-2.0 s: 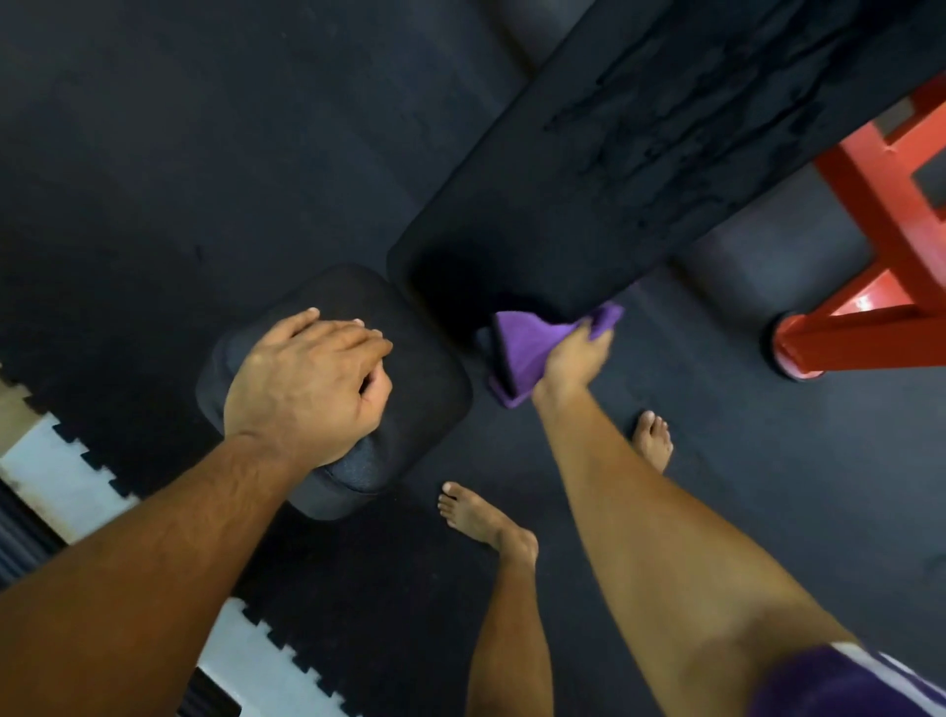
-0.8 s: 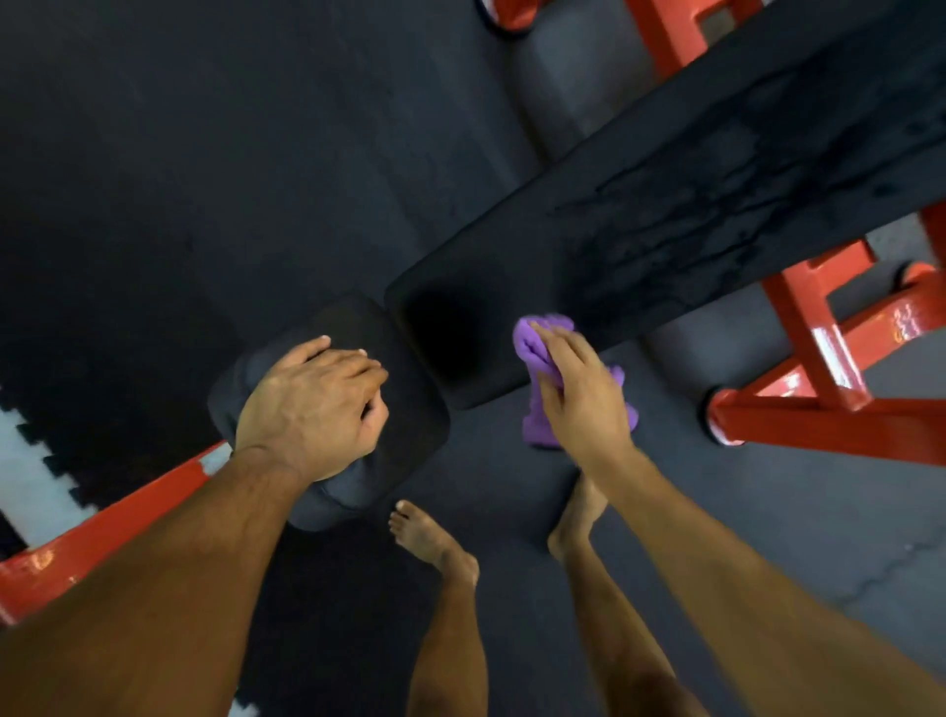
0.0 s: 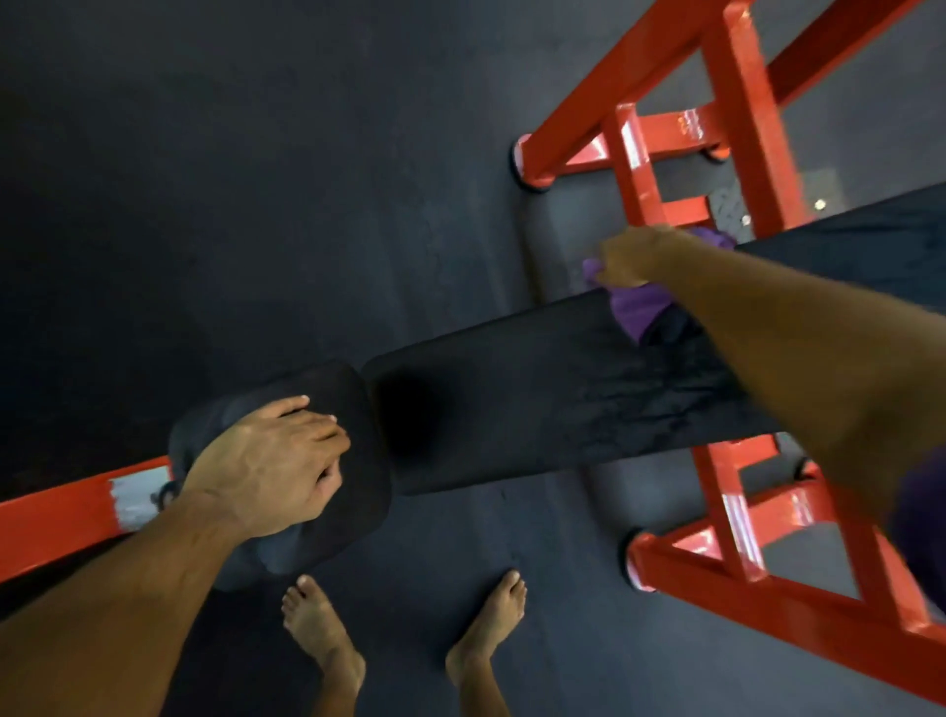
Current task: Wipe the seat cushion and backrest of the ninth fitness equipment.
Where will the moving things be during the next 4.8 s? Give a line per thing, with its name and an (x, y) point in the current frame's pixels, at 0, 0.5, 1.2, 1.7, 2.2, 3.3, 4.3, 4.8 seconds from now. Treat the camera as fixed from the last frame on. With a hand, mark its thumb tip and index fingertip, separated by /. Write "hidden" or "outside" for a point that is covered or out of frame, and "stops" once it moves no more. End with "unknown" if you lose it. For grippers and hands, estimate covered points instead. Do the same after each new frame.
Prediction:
purple cleaning cloth: (647, 287) (568, 283) (517, 333) (507, 541) (626, 458) (627, 481) (645, 417) (620, 328)
left hand: (332, 460)/(336, 452) (335, 462)/(338, 452) (334, 458)/(344, 430) (345, 467)/(367, 414) (649, 400)/(695, 362) (558, 385)/(602, 346) (496, 392)/(511, 349) (498, 391)/(513, 348)
right hand: (566, 272)/(613, 284) (487, 312)/(498, 309) (435, 322)/(449, 317) (571, 530)/(557, 519) (711, 469)/(705, 467) (629, 470)/(663, 469) (628, 407)/(634, 375) (601, 280)/(602, 268)

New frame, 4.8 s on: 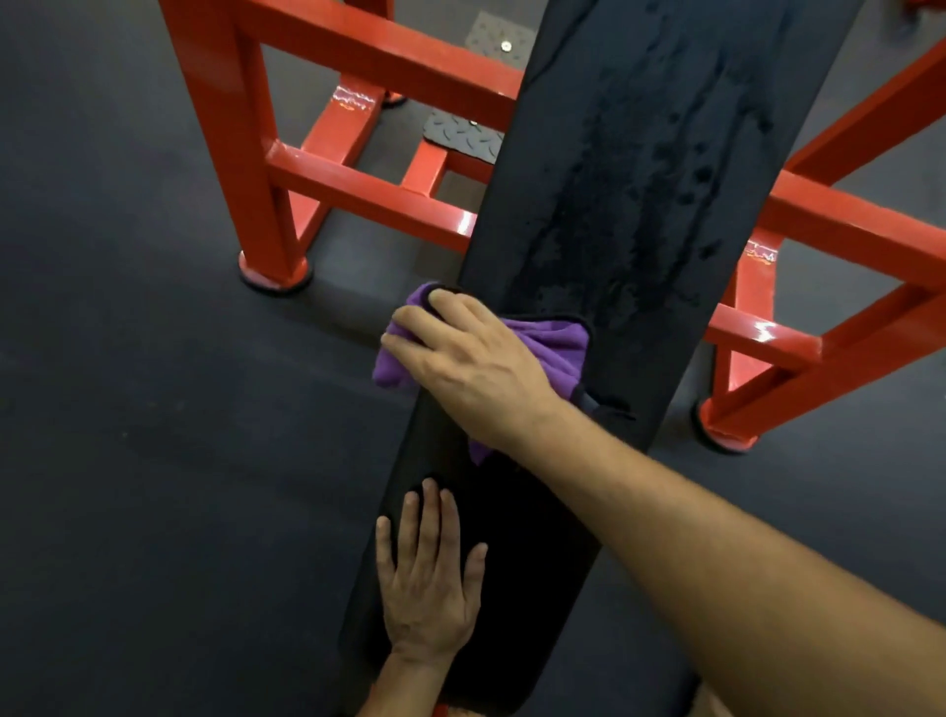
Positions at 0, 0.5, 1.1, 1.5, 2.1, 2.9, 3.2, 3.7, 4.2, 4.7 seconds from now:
purple cleaning cloth: (495, 359) (575, 374) (709, 350) (664, 367) (728, 208) (759, 195) (678, 378) (805, 229) (810, 59) (799, 117)
left hand: (472, 535)/(435, 482) (467, 499)/(440, 433) (567, 326)/(563, 231) (567, 333)/(559, 240) (563, 335)/(556, 240) (609, 224)/(630, 127) (609, 228)/(631, 130) (610, 234)/(629, 143) (684, 112)/(713, 3) (679, 115)/(710, 5)
right hand: (422, 346)/(410, 328) (493, 390)/(471, 361) (711, 356)/(726, 287) (656, 374)/(715, 298) (737, 216)/(761, 124) (802, 118)/(824, 88) (697, 317)/(719, 288) (868, 135)/(879, 84) outside (862, 9)/(868, 4)

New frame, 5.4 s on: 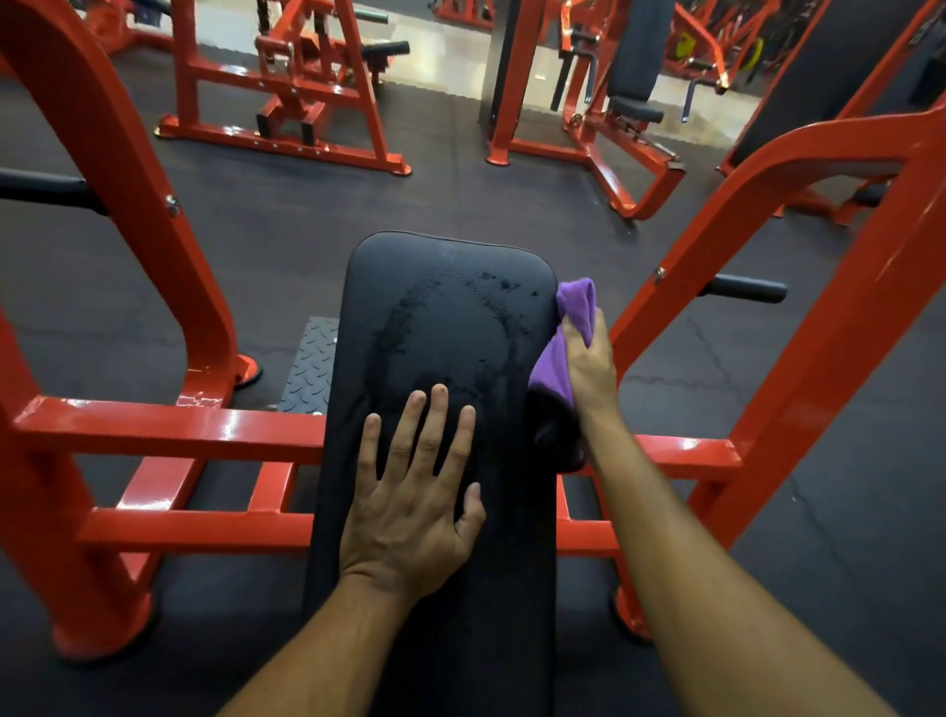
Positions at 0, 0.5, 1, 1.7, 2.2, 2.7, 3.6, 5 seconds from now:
purple cleaning cloth: (559, 370) (564, 294) (449, 249) (508, 266) (533, 253) (532, 254) (543, 279) (491, 309)
left hand: (464, 485)/(455, 408) (465, 486)/(456, 408) (463, 490)/(455, 409) (462, 497)/(456, 415) (465, 489)/(456, 409) (452, 523)/(441, 444) (449, 519)/(439, 442) (450, 527)/(439, 449)
right hand: (563, 320)/(571, 306) (555, 251)/(546, 244) (400, 225)/(404, 229) (464, 229)/(472, 236) (482, 266)/(467, 233) (486, 243)/(477, 220) (511, 240)/(511, 221) (448, 313)/(423, 276)

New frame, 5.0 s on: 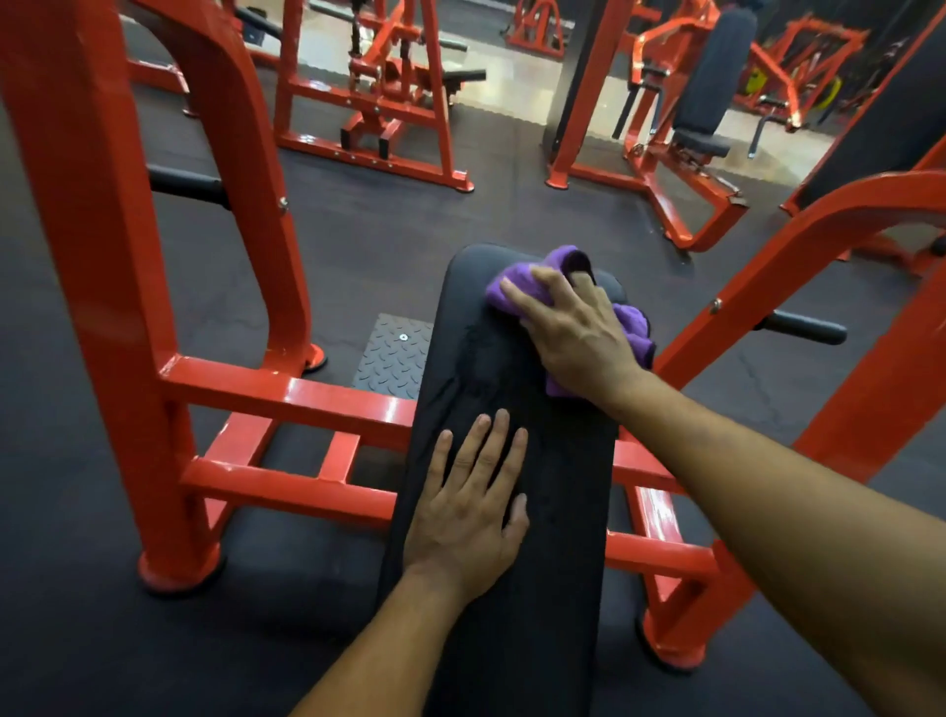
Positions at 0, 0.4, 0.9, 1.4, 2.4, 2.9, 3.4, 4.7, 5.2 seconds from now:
purple cleaning cloth: (569, 318) (527, 275) (539, 274) (575, 382) (596, 469) (498, 373) (500, 368) (500, 371) (452, 483)
left hand: (514, 503)/(512, 433) (510, 516)/(506, 441) (510, 518)/(507, 443) (492, 563)/(476, 487) (485, 562)/(478, 487) (483, 566)/(478, 490) (478, 570)/(476, 491) (457, 618)/(378, 630) (477, 683)/outside
right hand: (531, 318)/(512, 284) (472, 269)/(451, 252) (486, 242)/(474, 231) (549, 349)/(560, 306) (585, 454)/(553, 424) (451, 391)/(423, 373) (445, 369)/(425, 356) (453, 406)/(427, 380) (403, 533)/(387, 528)

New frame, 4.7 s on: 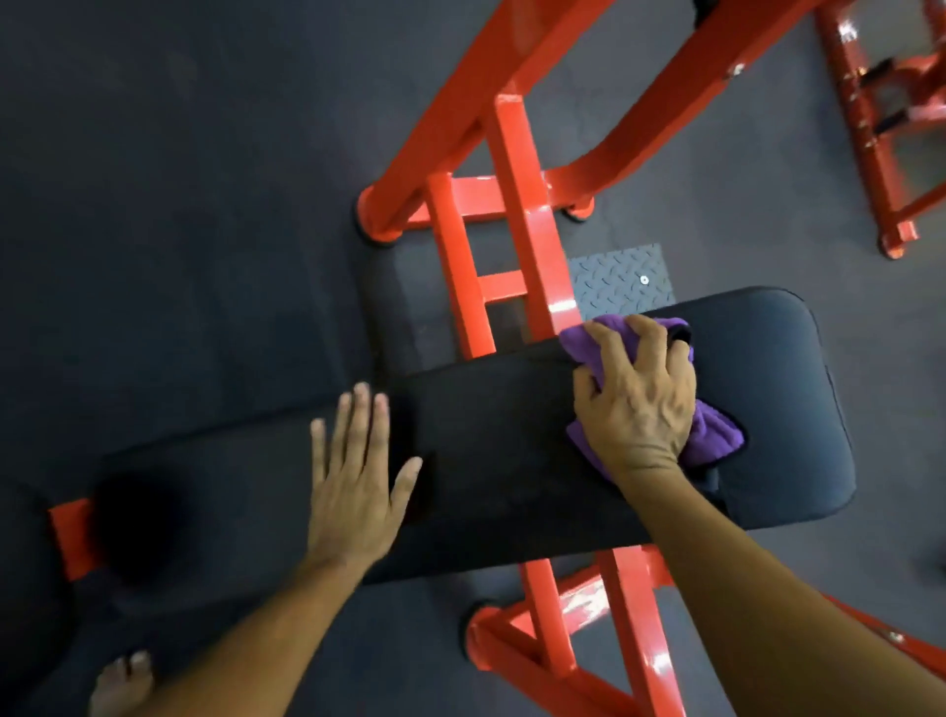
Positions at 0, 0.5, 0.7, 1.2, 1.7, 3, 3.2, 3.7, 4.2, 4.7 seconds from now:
purple cleaning cloth: (653, 399) (520, 398) (495, 416) (513, 401) (353, 404) (348, 411) (412, 468) outside outside hidden
left hand: (420, 449)/(387, 391) (384, 484)/(340, 443) (387, 484)/(340, 438) (390, 485)/(342, 438) (251, 499)/(206, 486) (259, 540)/(215, 520) (284, 529)/(234, 505) (385, 660)/(360, 567) outside outside
right hand: (592, 367)/(606, 330) (461, 376)/(459, 360) (458, 421)/(432, 404) (468, 400)/(439, 379) (287, 389)/(291, 389) (287, 441)/(287, 420) (372, 510)/(353, 488) (522, 712)/(485, 653) outside unknown

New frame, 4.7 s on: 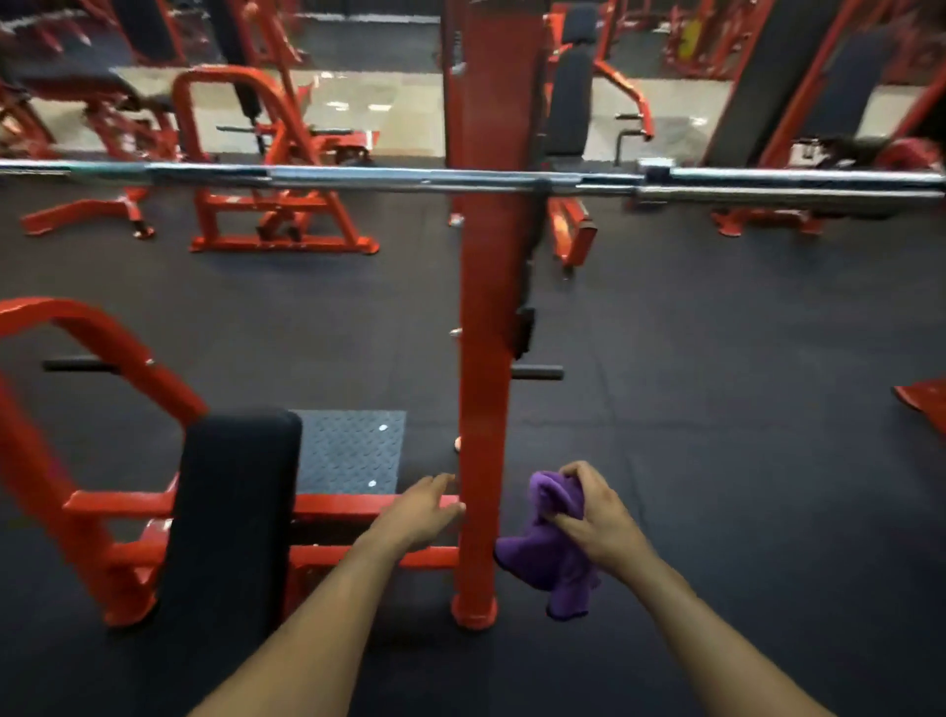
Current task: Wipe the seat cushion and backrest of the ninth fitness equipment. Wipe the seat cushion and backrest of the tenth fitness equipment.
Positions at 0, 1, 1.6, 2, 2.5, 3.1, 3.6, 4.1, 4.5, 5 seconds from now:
purple cleaning cloth: (551, 544) (903, 440) (914, 321) (813, 237) (785, 174) (690, 143) (633, 117) (602, 115) (584, 120) (573, 120)
left hand: (461, 506)/(451, 476) (759, 396)/(744, 384) (830, 299)/(811, 296) (760, 238)/(743, 232) (733, 175)/(719, 165) (659, 153)/(645, 146) (591, 132)/(581, 130) (559, 118)/(553, 117) (549, 115)/(550, 115) (555, 101)/(567, 98)
right hand: (549, 519)/(558, 490) (938, 401)/(919, 401) (924, 299)/(912, 280) (826, 213)/(817, 214) (789, 159)/(782, 162) (695, 130)/(688, 132) (630, 108)/(627, 111) (605, 106)/(603, 110) (592, 111)/(592, 118) (581, 115)/(581, 121)

